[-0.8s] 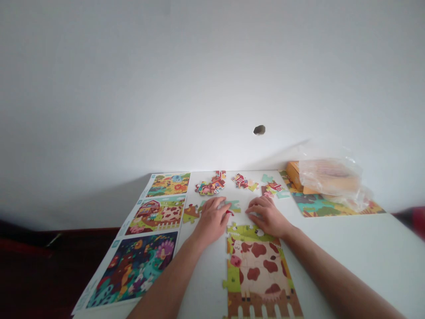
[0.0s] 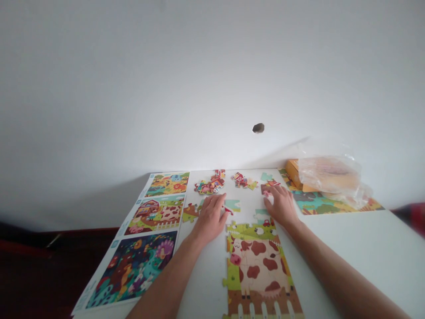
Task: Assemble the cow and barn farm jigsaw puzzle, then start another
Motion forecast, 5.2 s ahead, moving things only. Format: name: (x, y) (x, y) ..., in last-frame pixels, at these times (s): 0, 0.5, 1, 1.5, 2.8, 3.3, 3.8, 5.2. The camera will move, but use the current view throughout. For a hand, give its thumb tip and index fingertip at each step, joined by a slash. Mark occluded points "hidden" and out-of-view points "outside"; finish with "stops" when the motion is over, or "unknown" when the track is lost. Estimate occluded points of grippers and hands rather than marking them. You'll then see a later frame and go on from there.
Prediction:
red barn piece with yellow patch: (274, 183) (273, 184) (273, 184) (273, 184) (273, 184) (273, 184) (273, 185) (266, 188)
left hand: (225, 211)/(230, 196) (225, 212)/(234, 208) stops
right hand: (267, 197)/(263, 192) (269, 196)/(266, 194) (269, 197)/(265, 194) (269, 197)/(266, 195) (269, 197)/(266, 195) (268, 197)/(266, 195) (268, 197)/(266, 195) (260, 169)/(264, 168)

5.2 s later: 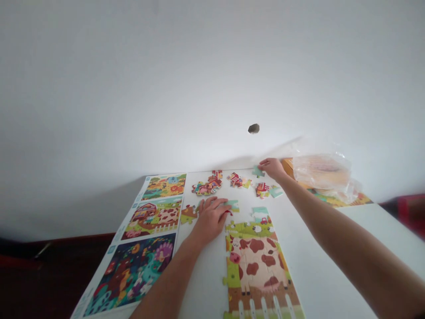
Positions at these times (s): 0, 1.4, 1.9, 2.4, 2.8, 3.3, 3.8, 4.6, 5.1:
sky piece with red roof corner: (232, 206) (227, 203) (227, 202) (228, 204) (233, 210) (230, 204) stops
pale blue sky piece: (258, 171) (250, 214) (248, 214) (245, 214) (245, 215) (246, 215) (248, 214) hidden hidden
left hand: (224, 212)/(231, 208) (233, 225)/(245, 223) (220, 209)/(231, 206) (214, 213)/(229, 210) (225, 217)/(236, 217) (224, 214)/(231, 211) (221, 211)/(227, 207) (222, 213)/(230, 207) (213, 203)/(215, 194)
right hand: (256, 168)/(259, 167) (258, 202)/(250, 203) (264, 214)/(251, 212) (263, 222)/(251, 224) (259, 220)/(250, 222) (255, 216)/(248, 214) (258, 216)/(249, 213) (255, 237)/(242, 238) (254, 232)/(249, 238)

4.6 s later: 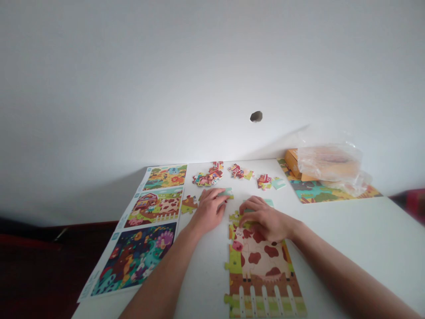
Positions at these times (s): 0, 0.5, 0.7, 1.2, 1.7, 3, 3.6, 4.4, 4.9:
assembled cow puzzle section: (260, 253) (261, 253) (263, 251) (266, 250) (266, 250) (266, 250) (266, 250) (268, 254) (268, 253)
sky piece with red roof corner: (227, 193) (227, 193) (227, 193) (227, 193) (227, 193) (232, 200) (233, 201) (237, 201) (236, 202)
left hand: (223, 204)/(231, 198) (213, 194)/(216, 185) (216, 195)/(219, 190) (226, 204)/(232, 198) (226, 203)/(232, 199) (224, 205)/(232, 194) (223, 206)/(234, 205) (233, 206)/(238, 204) (233, 208)/(240, 202)
right hand: (255, 228)/(242, 229) (254, 223)/(249, 229) (257, 221)/(252, 227) (265, 190)/(263, 177) (275, 175)/(274, 178) (253, 206)/(249, 201) (253, 205)/(251, 206) (252, 208)/(245, 197) (253, 206)/(244, 199)

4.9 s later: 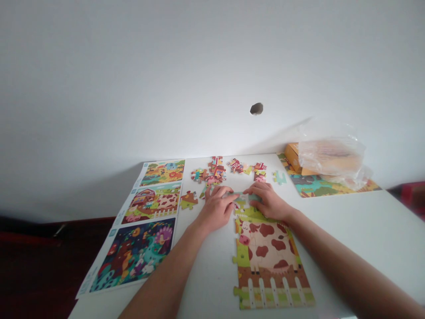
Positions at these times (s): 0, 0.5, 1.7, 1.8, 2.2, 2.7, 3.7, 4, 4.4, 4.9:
sky piece with cloud and rooftop: hidden (212, 192) (219, 198) stops
brown and green piece: (189, 199) hidden hidden hidden (202, 196) (194, 202) stops
piece with turquoise farmer figure: (198, 175) (198, 175) (198, 175) (198, 175) (198, 175) (198, 175) (201, 183) (199, 185) (195, 180) (193, 179)
left hand: (232, 203)/(240, 197) (211, 192)/(214, 182) (215, 201)/(223, 196) (216, 201)/(224, 197) (196, 193)/(206, 185) (196, 192)/(200, 183) (205, 187)/(202, 178) (197, 184)/(194, 174) (198, 181)/(196, 173) (189, 182)/(180, 169)

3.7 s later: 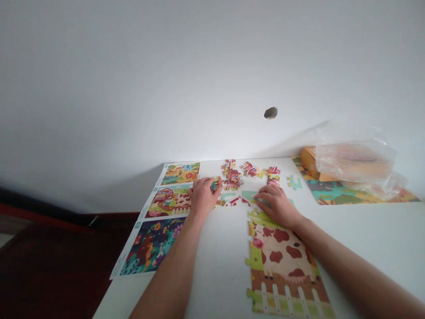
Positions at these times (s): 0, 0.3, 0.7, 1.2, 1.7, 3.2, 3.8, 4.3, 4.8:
sky piece with red roof corner: (248, 197) (245, 186) stops
piece with turquoise farmer figure: (215, 184) (214, 186) (210, 181) (207, 179) (216, 183) stops
left hand: (219, 188)/(216, 180) (211, 185)/(208, 176) (212, 182)/(211, 174) (204, 183)/(196, 171) (208, 187)/(212, 183) (245, 202)/(249, 201) (247, 207)/(253, 203) (249, 208)/(253, 193) (246, 203)/(251, 191)
right hand: (258, 202)/(255, 199) (259, 203)/(255, 199) (259, 203)/(254, 199) (259, 203)/(255, 199) (259, 204)/(254, 202) (261, 198)/(255, 195) (267, 197)/(258, 196) (261, 200)/(256, 194) (263, 195)/(262, 191)

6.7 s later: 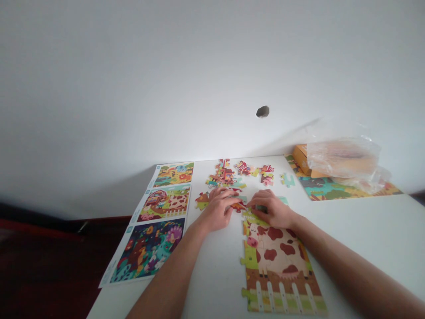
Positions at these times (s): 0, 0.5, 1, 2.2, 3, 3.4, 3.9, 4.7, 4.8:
brown and green piece: (203, 200) (203, 200) (203, 200) hidden (205, 191) (200, 192) (194, 193) stops
piece with turquoise farmer figure: (212, 182) (212, 182) (212, 182) (212, 182) (212, 182) (213, 179) (205, 179) stops
left hand: (231, 207)/(243, 202) (234, 208)/(241, 203) (233, 207)/(241, 202) (213, 191)/(210, 183) (205, 195)/(201, 188) (227, 194)/(226, 183) (231, 199)/(231, 187) (231, 200)/(225, 183) (231, 199)/(226, 184)
right hand: (253, 211)/(247, 209) (253, 213)/(246, 213) (261, 196)/(255, 193) (258, 196)/(255, 190) (258, 195)/(255, 190) (256, 200)/(252, 192) stops

